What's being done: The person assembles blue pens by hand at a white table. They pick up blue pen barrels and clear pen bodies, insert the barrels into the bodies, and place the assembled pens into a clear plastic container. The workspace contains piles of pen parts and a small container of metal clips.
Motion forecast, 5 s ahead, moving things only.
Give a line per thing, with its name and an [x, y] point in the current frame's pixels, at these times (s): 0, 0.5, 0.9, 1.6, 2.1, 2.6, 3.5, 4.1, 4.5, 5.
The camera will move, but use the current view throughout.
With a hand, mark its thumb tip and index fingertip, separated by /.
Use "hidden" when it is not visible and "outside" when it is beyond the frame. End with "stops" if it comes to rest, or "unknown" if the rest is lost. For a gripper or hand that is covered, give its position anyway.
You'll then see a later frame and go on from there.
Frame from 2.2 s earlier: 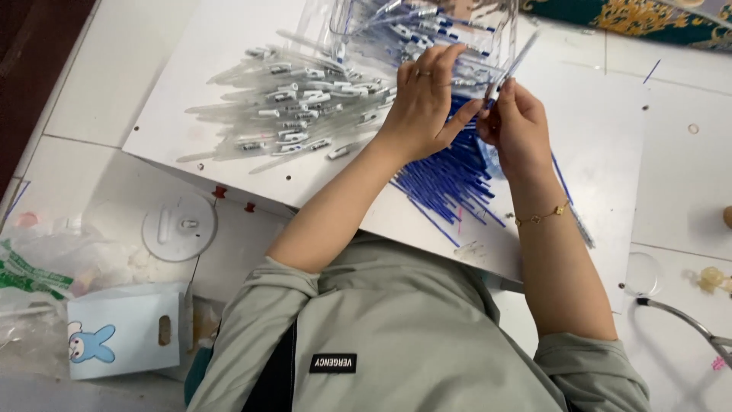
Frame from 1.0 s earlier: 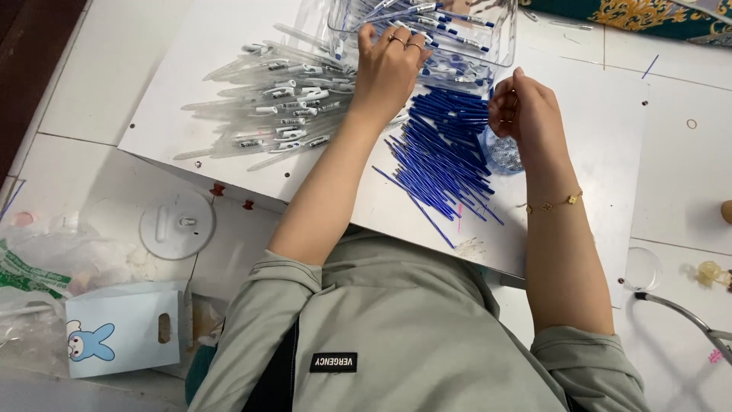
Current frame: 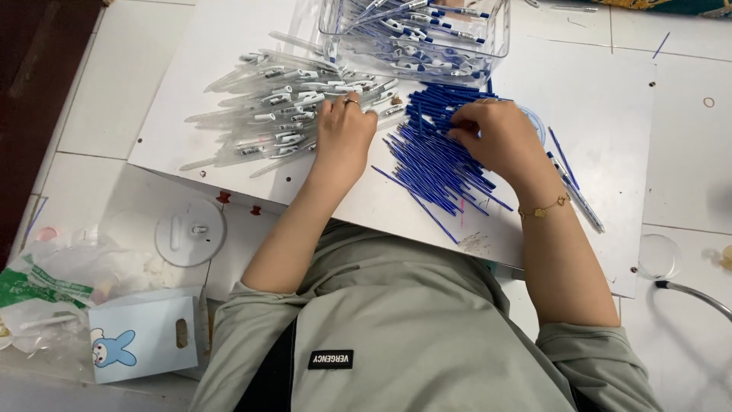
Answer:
thin blue pen refill: hidden hidden hidden [422, 83] [433, 48] [428, 58] [478, 77] [475, 74] [476, 77] [463, 94]
dark blue pen barrel: hidden hidden hidden hidden hidden [466, 94] [528, 64] [518, 75] [516, 75] [500, 95]
left hand: [355, 132]/[364, 129] [384, 129]/[391, 107] [416, 156]/[425, 143] [426, 76]/[427, 74] [437, 74]/[429, 70] [442, 65]/[430, 65] [450, 84]/[450, 83] [447, 80]/[449, 78] [446, 82]/[448, 79] [458, 88]/[460, 90]
right hand: [457, 135]/[453, 125] [470, 140]/[443, 115] [447, 151]/[447, 140] [457, 129]/[458, 117] [457, 130]/[453, 125] [466, 106]/[462, 93] [507, 63]/[519, 62] [492, 72]/[501, 69] [487, 74]/[493, 71] [472, 93]/[469, 90]

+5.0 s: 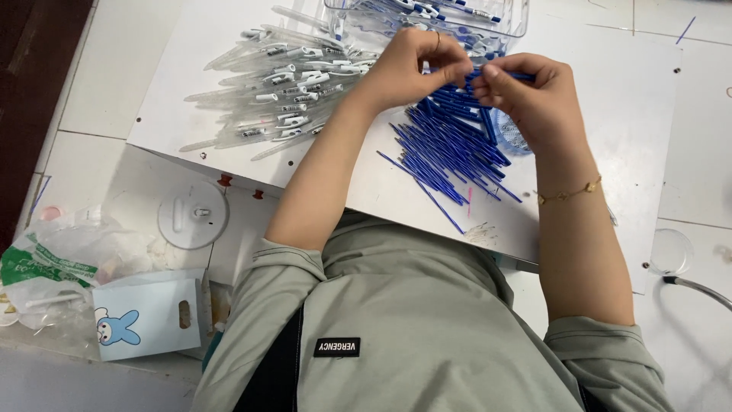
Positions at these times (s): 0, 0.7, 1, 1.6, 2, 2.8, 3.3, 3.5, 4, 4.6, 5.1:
round blue container of metal parts: [515, 130] [515, 130] [515, 130] [515, 130] [515, 130] [517, 118] [515, 124] [509, 124] [476, 114] [459, 109] [459, 109]
thin blue pen refill: [476, 73] [540, 20] [538, 24] [526, 33] [541, 31] [574, 26] [569, 34] [563, 38] [564, 37] [529, 45] [500, 51]
dark blue pen barrel: [515, 76] [568, 41] [584, 51] [592, 46] [602, 44] [625, 38] [619, 46] [612, 50] [617, 46] [587, 51] [561, 54]
left hand: [470, 67]/[472, 69] [435, 84]/[447, 86] [404, 76]/[429, 81] [429, 77]/[428, 70] [494, 103]/[497, 121] [483, 113]/[492, 115] [491, 121]/[495, 117] [491, 117]/[489, 117] [449, 101]/[453, 100] [435, 46]/[438, 43] [462, 65]/[461, 58]
right hand: [485, 73]/[482, 69] [557, 37]/[549, 31] [566, 33]/[556, 36] [574, 33]/[560, 41] [600, 34]/[586, 45] [609, 27]/[600, 37] [609, 36]/[597, 45] [603, 35]/[591, 46] [601, 36]/[590, 39] [613, 37]/[605, 37] [535, 45]/[527, 53]

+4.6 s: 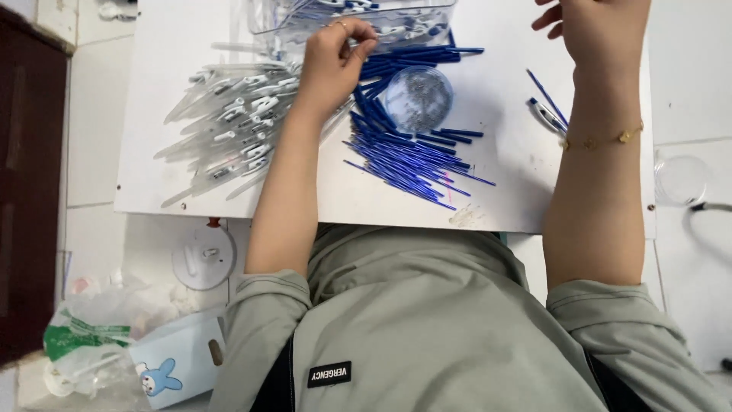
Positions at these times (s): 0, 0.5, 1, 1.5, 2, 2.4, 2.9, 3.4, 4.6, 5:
thin blue pen refill: [469, 15] [439, 32] [437, 35] [418, 54] [428, 30] [420, 28] [441, 6] [447, 8] hidden hidden
dark blue pen barrel: [531, 5] [503, 17] [505, 20] [474, 44] [488, 25] [483, 22] [507, 8] [513, 9] [437, 37] [425, 26]
clear pen body with white clip: hidden hidden hidden hidden hidden [316, 93] [310, 1] [326, 5] [396, 43] [386, 30]
clear pen body with white clip: hidden hidden hidden hidden hidden [232, 199] [213, 201] stops
left hand: [377, 43]/[379, 39] [405, 56]/[402, 50] [399, 55]/[397, 52] [399, 68]/[397, 49] [329, 130]/[317, 115] [328, 118]/[327, 117] [303, 13]/[311, 4] [348, 17]/[353, 6] [400, 35]/[417, 35] [389, 25]/[391, 14]
right hand: outside [474, 15]/[468, 25] [479, 19]/[470, 28] [447, 43]/[440, 53] [460, 20]/[452, 30] [457, 18]/[450, 27] outside/[472, 8] outside/[482, 11] [440, 11]/[416, 40] [424, 32]/outside

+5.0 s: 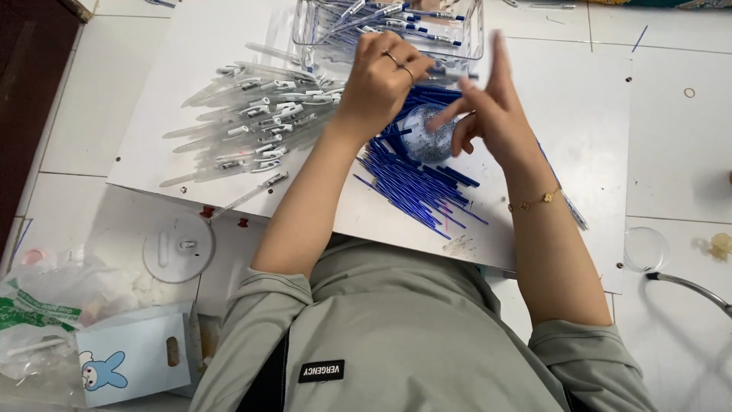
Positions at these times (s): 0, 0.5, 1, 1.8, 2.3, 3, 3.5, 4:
clear pen body with white clip: [423, 71] [355, 36] hidden hidden hidden hidden hidden hidden
thin blue pen refill: hidden hidden hidden hidden [410, 174] [403, 73] [426, 41] [430, 49]
left hand: [426, 68]/[430, 59] [370, 49]/[384, 36] [402, 99]/[392, 96] [402, 127]/[389, 113] [398, 168]/[408, 175] [416, 84]/[416, 89] [429, 41]/[433, 47] [428, 44]/[433, 51]
right hand: [464, 80]/[500, 35] [459, 102]/[457, 104] [439, 134]/[431, 133] [455, 116]/[460, 110] [451, 117]/[461, 114] [430, 116]/[434, 112] [460, 78]/[448, 76] [466, 75]/[458, 75]

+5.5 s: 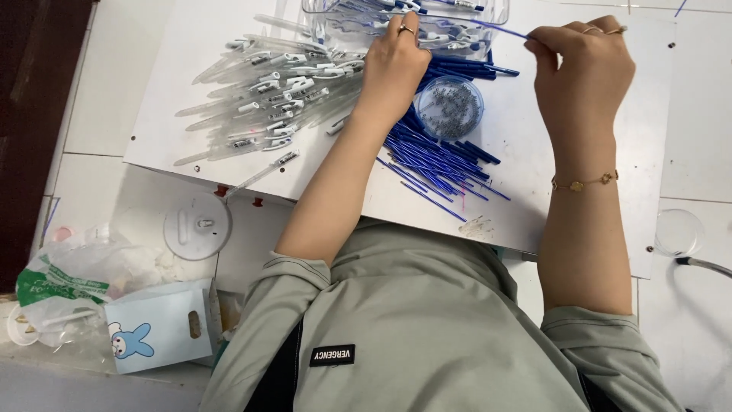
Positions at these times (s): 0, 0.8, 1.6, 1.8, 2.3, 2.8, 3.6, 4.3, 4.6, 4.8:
thin blue pen refill: [498, 27] [480, 47] [478, 43] [478, 44] [469, 68] [444, 74] [450, 61] [453, 17] [433, 4] outside
dark blue pen barrel: hidden [433, 43] [430, 44] [431, 45] [454, 68] [426, 72] [430, 59] [394, 19] [386, 12] [381, 7]
clear pen body with white clip: [344, 122] [344, 122] [344, 122] [344, 122] [344, 122] [344, 122] [344, 122] [344, 122] [344, 122] [318, 130]
left hand: [392, 61]/[403, 71] [403, 57]/[428, 31] [442, 51]/[447, 36] [444, 50]/[449, 38] [461, 75]/[463, 74] [428, 33]/[418, 39] [437, 67]/[439, 32] [395, 31]/[404, 40] [337, 8]/[348, 10] [344, 11]/[356, 13]
right hand: [536, 37]/[530, 41] [523, 51]/[514, 59] [531, 31]/[513, 48] [536, 32]/[513, 50] [498, 60]/[474, 79] [475, 67]/[463, 84] [474, 62]/[469, 78] [475, 55]/outside [395, 116]/[382, 103] [357, 137]/[346, 125]

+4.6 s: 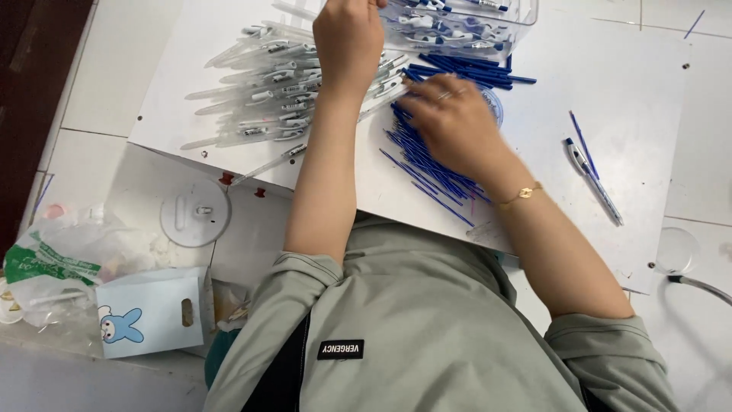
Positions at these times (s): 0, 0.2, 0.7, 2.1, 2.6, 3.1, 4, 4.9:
thin blue pen refill: [466, 1] outside outside [471, 38] [476, 41] [477, 40] [496, 36] hidden
dark blue pen barrel: [417, 6] outside outside [432, 32] [435, 33] [436, 34] [450, 30] [474, 51]
clear pen body with white clip: [377, 103] [356, 114] [366, 112] [578, 51] [585, 41] [587, 47] [590, 42] [551, 51]
left hand: outside/[378, 1] [373, 2]/[385, 4] outside [416, 40]/[440, 25] [417, 34]/[440, 25] [420, 34]/[444, 23] [435, 32]/[455, 24] [474, 60]/[491, 40]
right hand: [415, 112]/[404, 98] [376, 130]/[365, 117] [385, 122]/[376, 125] [540, 40]/[527, 55] [534, 47]/[518, 44] [536, 47]/[520, 44] [543, 55]/[518, 24] [510, 58]/[502, 8]

